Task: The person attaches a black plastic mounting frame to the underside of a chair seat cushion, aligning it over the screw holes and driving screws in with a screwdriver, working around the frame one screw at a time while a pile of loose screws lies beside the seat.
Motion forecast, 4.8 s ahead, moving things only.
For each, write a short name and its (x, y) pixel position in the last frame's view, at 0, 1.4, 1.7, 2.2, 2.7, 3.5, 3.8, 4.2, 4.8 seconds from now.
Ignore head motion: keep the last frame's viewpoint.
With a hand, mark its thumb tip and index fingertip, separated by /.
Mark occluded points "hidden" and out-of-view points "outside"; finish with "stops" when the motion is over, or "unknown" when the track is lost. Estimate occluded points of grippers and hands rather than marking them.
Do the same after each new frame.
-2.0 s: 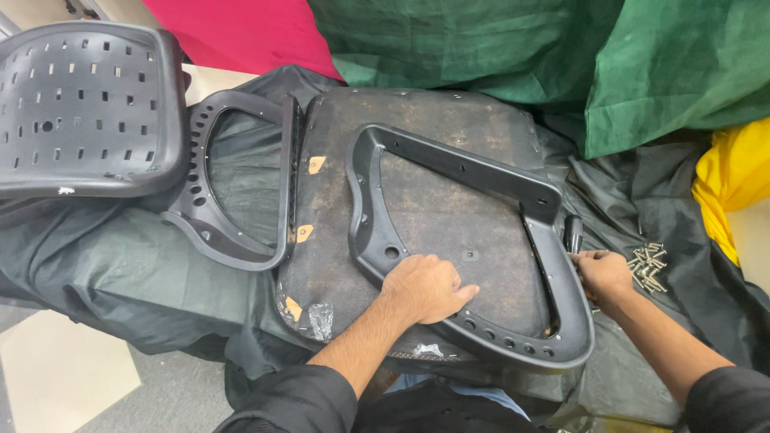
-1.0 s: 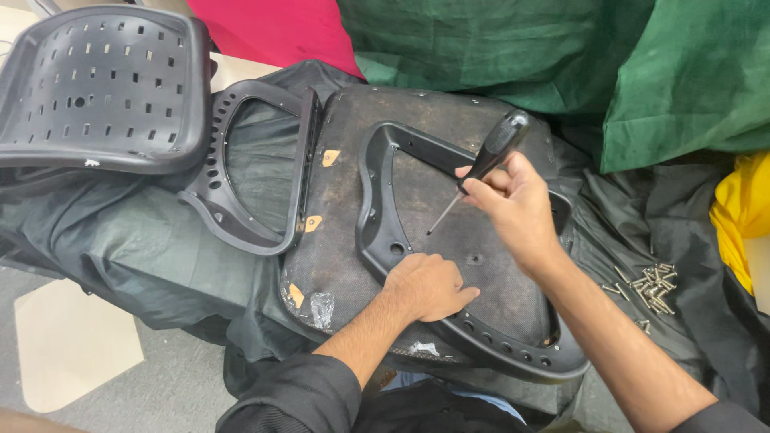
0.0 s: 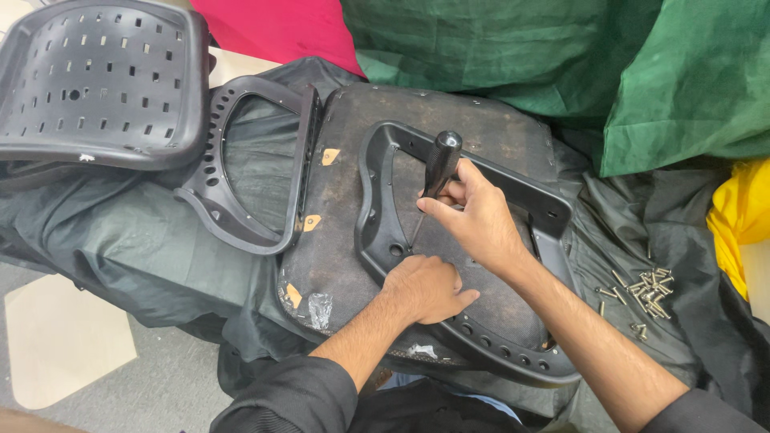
black-handled screwdriver: (433, 188) (422, 186) (427, 189) (418, 187) (420, 190) (422, 187) (409, 192) (408, 194) (427, 188)
right hand: (423, 205)/(431, 178) (416, 206)/(408, 191) (411, 211)/(423, 194) (419, 208)/(416, 195) (419, 210)/(408, 194) (426, 207)/(413, 190) (412, 211)/(409, 197) (401, 215)/(405, 195) (413, 214)/(425, 194)

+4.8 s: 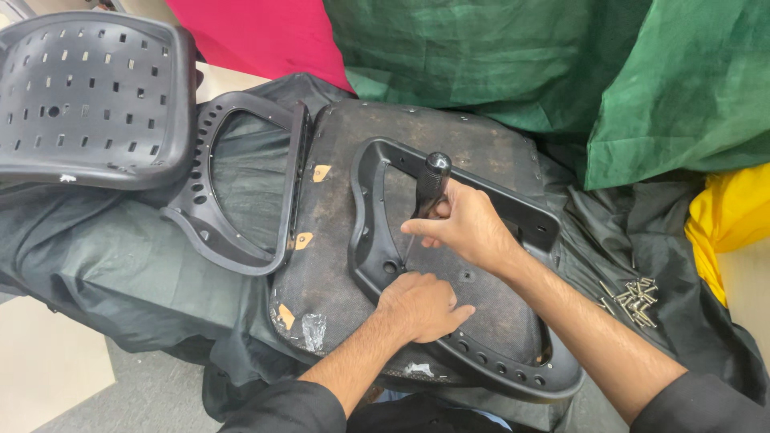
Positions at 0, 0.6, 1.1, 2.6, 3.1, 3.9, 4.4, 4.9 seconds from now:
black-handled screwdriver: (423, 206) (415, 205) (651, 199) (618, 275) stops
black plastic armrest frame: (462, 345) (462, 345) (462, 345) (450, 330) (434, 336) stops
small metal screw: hidden hidden hidden (610, 373) (603, 359) (577, 308) (571, 303) hidden
left hand: (471, 312)/(439, 317) (473, 315)/(435, 323) (466, 320)/(434, 330) (456, 280)/(439, 290) (365, 216)/(325, 185) (364, 210)/(365, 226) (352, 197)/(372, 231) (355, 202)/(372, 232)
right hand: (409, 229)/(420, 209) (401, 232)/(411, 220) (629, 197)/(623, 203) (615, 374)/(622, 377) (609, 361)/(612, 371) (581, 308)/(578, 304) (582, 304)/(574, 299) (602, 300)/(595, 298)

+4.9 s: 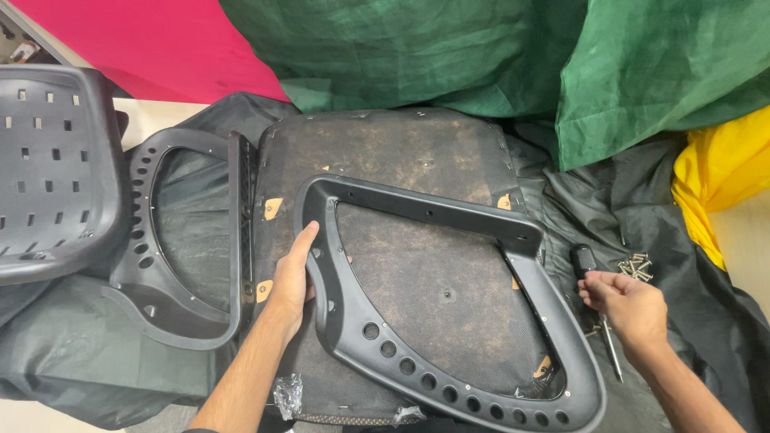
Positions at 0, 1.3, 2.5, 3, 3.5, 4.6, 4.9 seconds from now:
black-handled screwdriver: (594, 291) (594, 291) (594, 291) (594, 291) (594, 291) (604, 292) (606, 195)
right hand: (592, 279)/(585, 277) (343, 243)/(342, 240) (347, 247)/(344, 243) (346, 239)/(343, 244) (347, 235)/(345, 244) (598, 286)/(601, 288) (619, 190)/(605, 192)

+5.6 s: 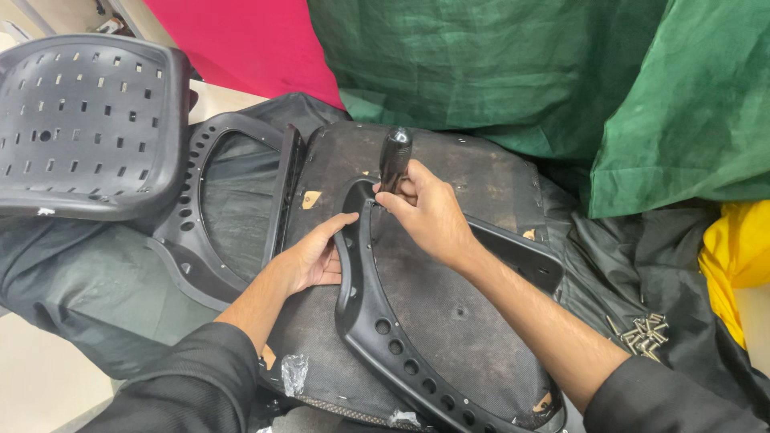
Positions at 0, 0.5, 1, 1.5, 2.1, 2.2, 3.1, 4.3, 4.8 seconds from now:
black-handled screwdriver: (387, 184) (377, 191) (384, 186) (439, 174) (448, 177) (448, 176) (456, 240) (437, 271) (441, 268)
small metal screw: (372, 243) (371, 247) (372, 244) (385, 234) (389, 237) (389, 237) hidden hidden hidden
left hand: (353, 213)/(366, 246) (355, 212)/(368, 244) (357, 213)/(369, 246) (346, 210)/(332, 203) (388, 245)/(391, 232) (386, 244)/(388, 236) (362, 246)/(367, 244) (361, 244)/(358, 245) (365, 250)/(361, 244)
right hand: (382, 195)/(386, 181) (374, 205)/(380, 191) (380, 194)/(384, 182) (429, 180)/(431, 163) (437, 182)/(440, 167) (437, 183)/(440, 168) (447, 241)/(451, 247) (435, 282)/(432, 287) (434, 272)/(428, 275)

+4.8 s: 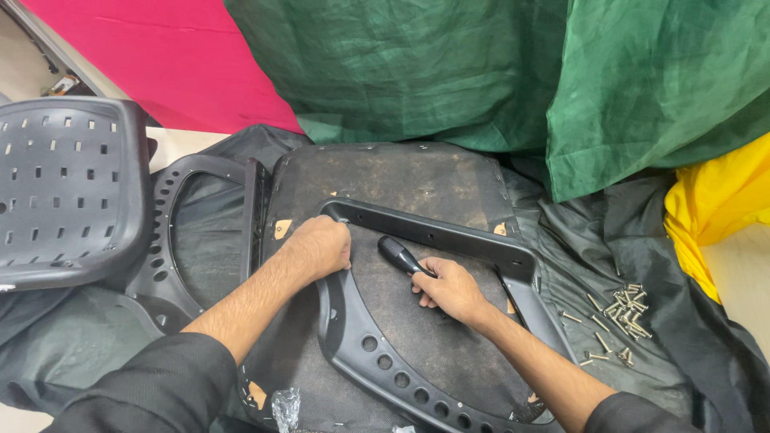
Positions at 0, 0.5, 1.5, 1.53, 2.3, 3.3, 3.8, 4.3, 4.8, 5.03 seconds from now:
black-handled screwdriver: (420, 271) (421, 271) (420, 272) (420, 272) (421, 272) (403, 248) (371, 206) (366, 211) (367, 213) (372, 218)
left hand: (344, 264)/(340, 259) (340, 261)/(337, 264) (342, 272)/(341, 266) (342, 273)/(341, 266) (344, 270)/(341, 264) (331, 251)/(337, 259) (327, 237)/(341, 254) stops
right hand: (414, 276)/(410, 279) (417, 277)/(412, 281) (416, 281)/(411, 281) (416, 281)/(411, 280) (418, 283)/(414, 282) (394, 242)/(390, 253) (361, 215)/(368, 198) (355, 222)/(363, 208) (352, 221)/(367, 202) (347, 228)/(371, 216)

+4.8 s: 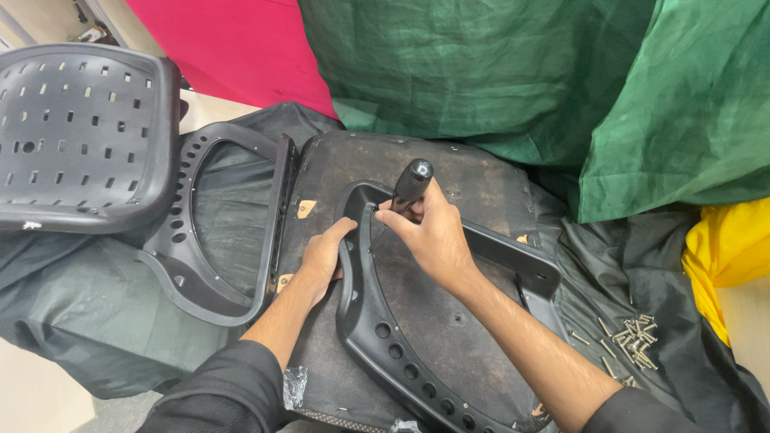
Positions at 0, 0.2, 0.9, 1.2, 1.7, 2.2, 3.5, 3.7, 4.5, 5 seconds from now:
black-handled screwdriver: (398, 207) (400, 212) (384, 212) (380, 204) (387, 206) (386, 207) (377, 211) (369, 212) (369, 213) (392, 208)
right hand: (382, 213)/(398, 196) (374, 219)/(399, 211) (368, 222)/(384, 208) (375, 220)/(366, 208) (364, 218)/(371, 208) (368, 219)/(386, 210) (375, 226)/(369, 212) (366, 231)/(367, 211) (366, 233)/(361, 213) (375, 219)/(376, 205)

